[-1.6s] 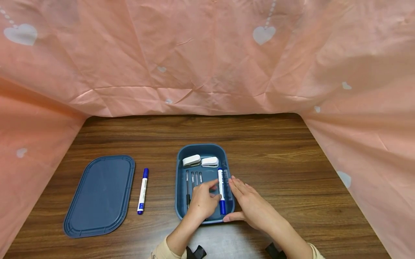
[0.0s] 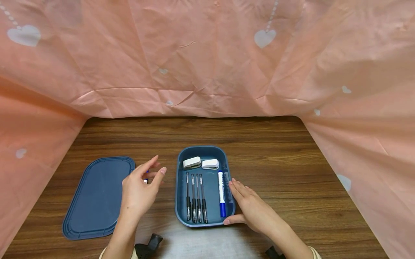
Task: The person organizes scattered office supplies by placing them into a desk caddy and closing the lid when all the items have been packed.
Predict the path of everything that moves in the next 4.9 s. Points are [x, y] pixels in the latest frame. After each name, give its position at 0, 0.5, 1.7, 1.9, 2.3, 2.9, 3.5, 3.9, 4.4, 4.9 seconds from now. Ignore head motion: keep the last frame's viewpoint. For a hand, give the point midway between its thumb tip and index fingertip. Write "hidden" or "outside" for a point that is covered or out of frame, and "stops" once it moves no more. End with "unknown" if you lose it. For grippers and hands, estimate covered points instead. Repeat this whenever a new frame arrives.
white marker with blue cap and blue band: [145, 183] [145, 183] [145, 183] [145, 183] [143, 192] [143, 192] [144, 186] [151, 177] [163, 172] [188, 171]
left hand: [165, 162] [151, 164] [143, 181] [144, 182] [147, 185] [146, 185] [148, 177] [154, 168] [166, 163] [189, 160]

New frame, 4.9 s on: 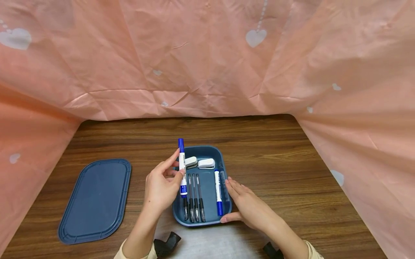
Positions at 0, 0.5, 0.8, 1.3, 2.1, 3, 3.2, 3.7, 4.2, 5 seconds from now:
white marker with blue cap and blue band: [182, 168] [198, 173] [204, 181] [207, 186] [210, 192] stops
left hand: [185, 160] [202, 165] [208, 171] [211, 176] [214, 183] [217, 188] [217, 189] [217, 189] [216, 187] [210, 180]

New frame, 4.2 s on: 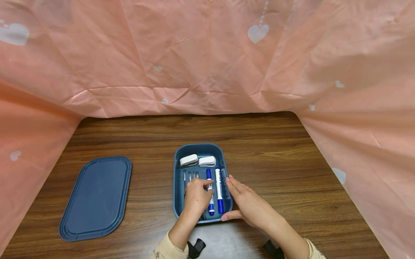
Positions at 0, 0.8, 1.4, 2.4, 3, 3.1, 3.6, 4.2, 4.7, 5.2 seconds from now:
blue plastic lid: [97, 197] [97, 197] [97, 197] [97, 197] [97, 197] [97, 197] [97, 197] [98, 198] [98, 197] [104, 191]
left hand: [217, 185] [211, 178] [182, 154] [62, 154] [88, 195] [92, 198] [98, 203] [95, 201] [93, 196] [98, 191]

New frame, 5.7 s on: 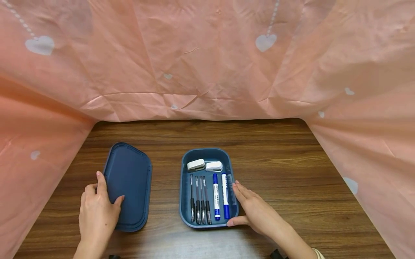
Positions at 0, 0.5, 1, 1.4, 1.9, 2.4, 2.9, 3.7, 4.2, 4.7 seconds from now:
blue plastic lid: [126, 187] [123, 184] [117, 184] [116, 183] [119, 179] [131, 175] [145, 173] [174, 175] [179, 176] [196, 178]
left hand: [115, 184] [123, 179] [125, 181] [132, 180] [144, 181] [158, 182] [172, 181] [200, 185] [206, 187] [180, 169]

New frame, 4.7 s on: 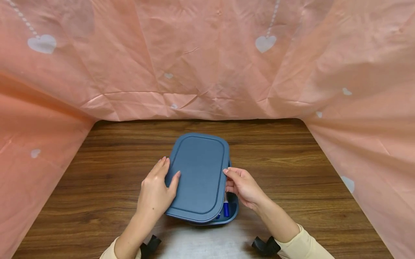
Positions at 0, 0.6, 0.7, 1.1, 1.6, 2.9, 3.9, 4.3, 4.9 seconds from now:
blue plastic lid: [196, 176] [208, 180] [208, 181] [209, 184] stops
left hand: [181, 168] [185, 173] [186, 174] [187, 178] [187, 179] [187, 177] [196, 186] [197, 191] [197, 191]
right hand: [224, 174] [234, 166] [234, 167] [233, 169] [232, 170] [232, 170] [231, 178] [232, 183] [231, 183]

